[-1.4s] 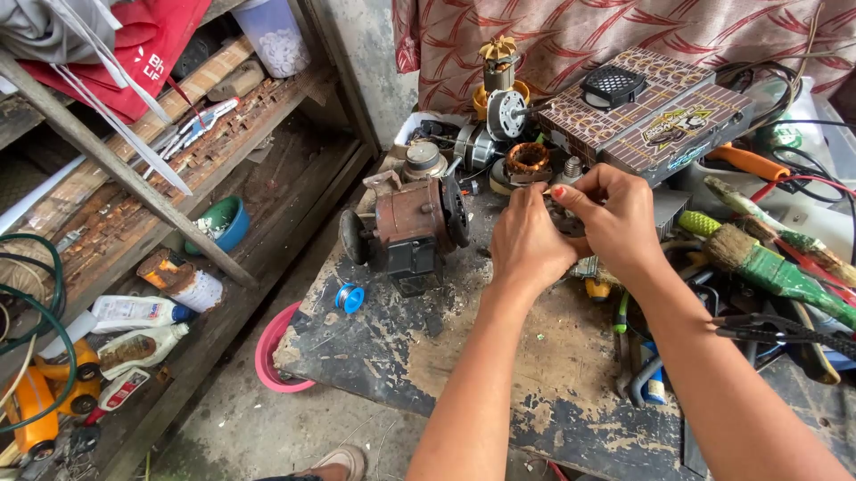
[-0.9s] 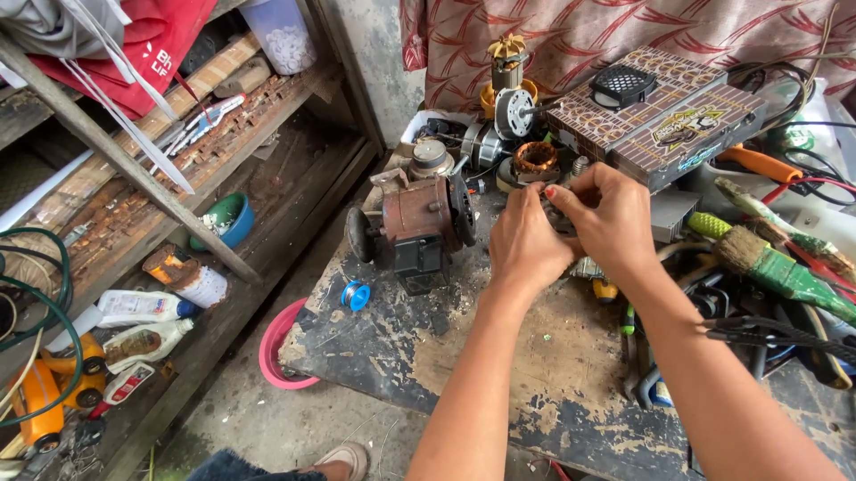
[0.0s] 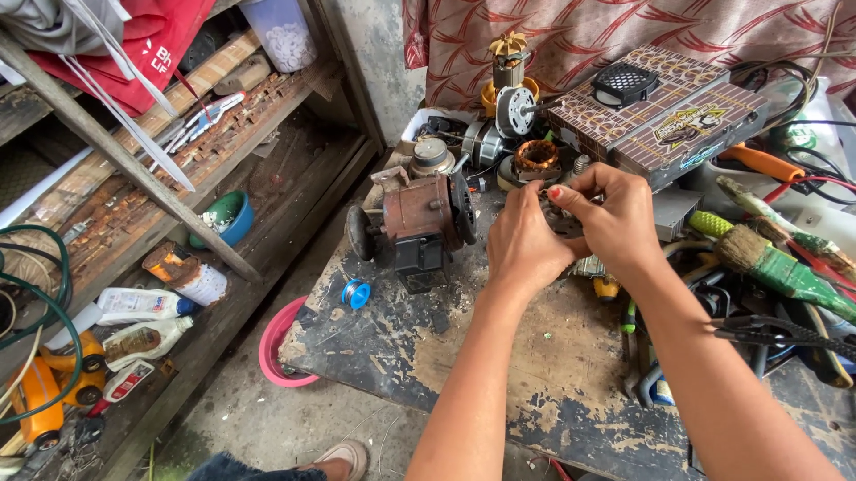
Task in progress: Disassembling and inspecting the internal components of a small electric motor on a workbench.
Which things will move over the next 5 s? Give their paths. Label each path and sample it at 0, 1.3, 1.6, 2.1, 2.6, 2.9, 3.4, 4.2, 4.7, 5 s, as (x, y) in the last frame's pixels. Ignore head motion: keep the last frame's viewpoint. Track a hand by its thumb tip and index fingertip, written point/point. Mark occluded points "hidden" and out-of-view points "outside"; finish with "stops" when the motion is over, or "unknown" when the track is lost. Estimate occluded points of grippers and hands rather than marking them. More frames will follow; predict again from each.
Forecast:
assembled silver fan motor: (562, 218) (558, 220) (554, 220) (485, 243) (494, 261) (512, 268) (502, 292) (508, 303) (521, 321) (523, 315)
left hand: (587, 245)/(537, 184) (562, 249)/(533, 182) (563, 249)/(528, 180) (500, 238)/(450, 207) (499, 254)/(454, 217) (509, 244)/(476, 226) (485, 252)/(466, 250) (498, 276)/(471, 251) (507, 281)/(448, 300) (519, 277)/(465, 302)
right hand: (550, 189)/(561, 195) (552, 191)/(564, 200) (547, 189)/(542, 187) (521, 237)/(518, 219) (508, 306)/(524, 261) (523, 301)/(541, 259) (495, 335)/(527, 271) (510, 307)/(517, 303) (520, 294)/(536, 295) (527, 285)/(544, 275)

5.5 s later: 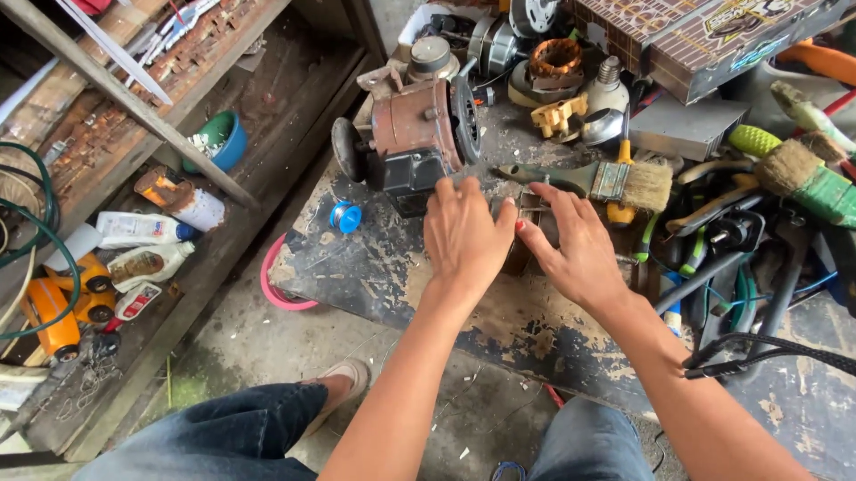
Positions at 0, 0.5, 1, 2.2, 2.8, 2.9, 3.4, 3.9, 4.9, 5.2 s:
assembled silver fan motor: (524, 230) (532, 233) (536, 231) (538, 235) (539, 244) stops
left hand: (506, 207)/(478, 198) (519, 192)/(511, 209) (517, 188)/(519, 207) (522, 196)/(516, 214) (533, 203)/(521, 214) (533, 202)/(521, 216) (539, 199)/(520, 225) (535, 180)/(521, 219) stops
right hand: (515, 224)/(531, 186) (509, 273)/(545, 188) (507, 267)/(544, 188) (530, 267)/(553, 203) (531, 280)/(553, 214) (530, 282)/(555, 215) (530, 292)/(554, 221) stops

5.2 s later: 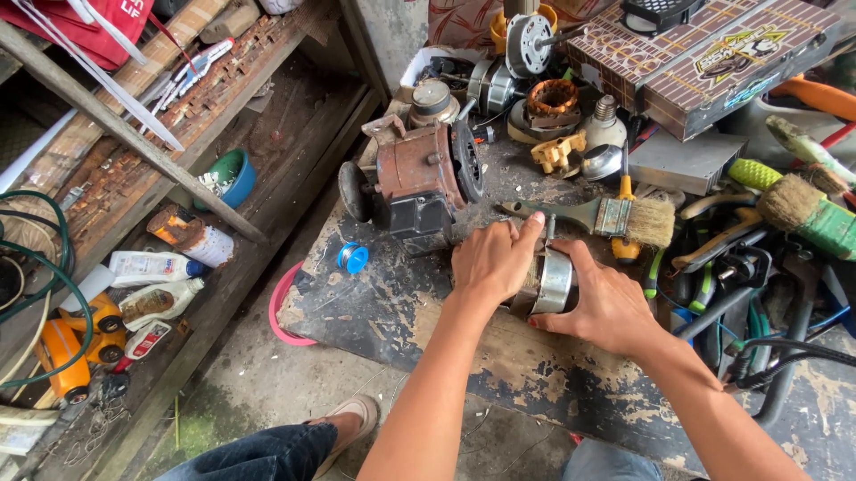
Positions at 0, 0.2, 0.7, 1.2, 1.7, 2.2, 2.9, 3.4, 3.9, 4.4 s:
left hand: (537, 219)/(523, 260) (536, 223)/(521, 262) (547, 229)/(524, 251) (553, 258)/(526, 236) (546, 257)/(525, 237) (545, 257)/(522, 239) (547, 257)/(524, 238) (547, 258)/(524, 237) (547, 257)/(524, 237) (546, 260)/(517, 238)
right hand: (533, 324)/(554, 251) (536, 329)/(557, 254) (531, 324)/(552, 247) (536, 321)/(559, 249) (535, 321)/(559, 247) (536, 320)/(560, 247) (537, 320)/(560, 247) (535, 317)/(561, 246) (536, 320)/(562, 247) (548, 167)/(566, 142)

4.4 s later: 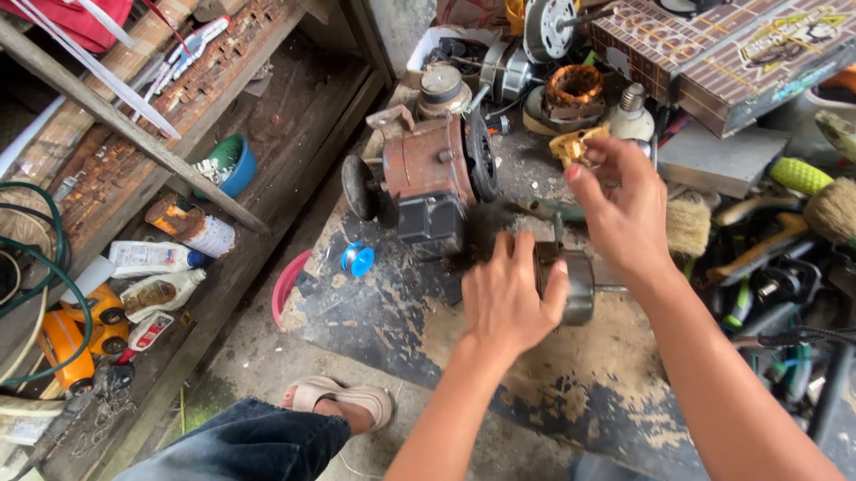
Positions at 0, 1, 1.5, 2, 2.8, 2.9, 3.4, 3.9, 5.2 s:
assembled silver fan motor: (562, 283) (549, 274) (554, 279) (554, 303) (550, 293) (545, 289) (578, 162) (524, 108) (528, 142)
silver motor end housing with side pin: (550, 28) (547, 31) (576, 25) (573, 153) (474, 254) (454, 267) (446, 304) (520, 305) (563, 301)
motor rotor with steel shaft: hidden (564, 51) (559, 10) (541, 124) (442, 220) (423, 230) (425, 265) (514, 281) (579, 276)
left hand: (566, 273)/(534, 246) (553, 264)/(528, 260) (557, 262)/(529, 254) (561, 219)/(493, 179) (459, 250)/(470, 215) (430, 267)/(454, 250) (417, 313)/(452, 265) (508, 323)/(530, 275) (574, 344)/(534, 227)
right hand: (571, 170)/(591, 141) (598, 56)/(583, 62) (584, 47)/(583, 67) (573, 173)/(570, 171) (560, 329)/(538, 235) (560, 343)/(531, 235) (562, 195)/(618, 124) (516, 157)/(544, 72) (561, 274)/(573, 284)

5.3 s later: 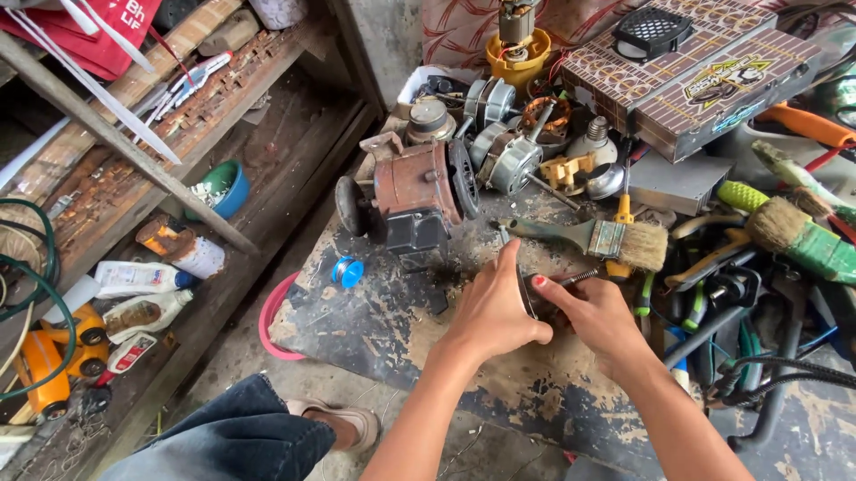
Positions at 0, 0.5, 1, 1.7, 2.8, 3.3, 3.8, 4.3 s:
silver motor end housing with side pin: (530, 294) (534, 287) (533, 296) (554, 296) (527, 303) (516, 291) stops
motor rotor with steel shaft: (555, 286) (555, 277) (552, 277) (585, 266) (554, 267) (557, 268) (557, 269) (559, 280)
left hand: (545, 339)/(512, 243) (543, 294)/(517, 260) (506, 264)/(515, 280) (534, 268)/(535, 281) (496, 274)/(522, 284) (487, 274)/(499, 287) (493, 282)/(497, 291) (497, 282)/(509, 289)
right hand: (543, 285)/(554, 306) (550, 284)/(567, 264) (545, 293)/(569, 254) (562, 278)/(589, 272) (542, 254)/(560, 270) (548, 258)/(558, 258) (569, 243)/(574, 242) (564, 260)/(565, 268)

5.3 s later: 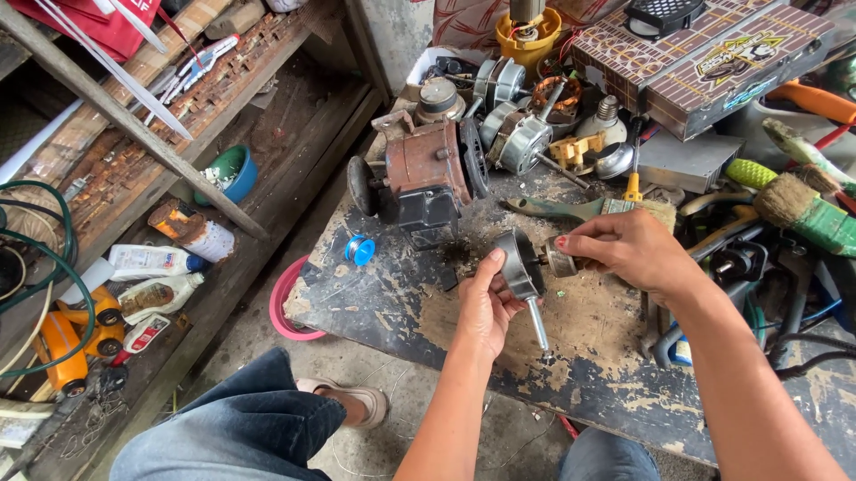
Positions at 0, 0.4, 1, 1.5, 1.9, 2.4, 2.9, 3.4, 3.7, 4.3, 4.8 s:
motor rotor with steel shaft: (560, 257) (558, 254) (554, 254) (554, 259) (553, 259) (549, 260) (547, 262) (545, 266) (544, 267) (540, 261) (537, 261)
right hand: (560, 242)/(567, 239) (557, 249)/(562, 237) (551, 269)/(556, 235) (554, 261)/(556, 242) (553, 257)/(554, 244) (552, 267)/(552, 241) (549, 276)/(550, 243) (551, 260)/(555, 254) (546, 267)/(548, 246) (542, 279)/(540, 246) (539, 276)/(540, 246)

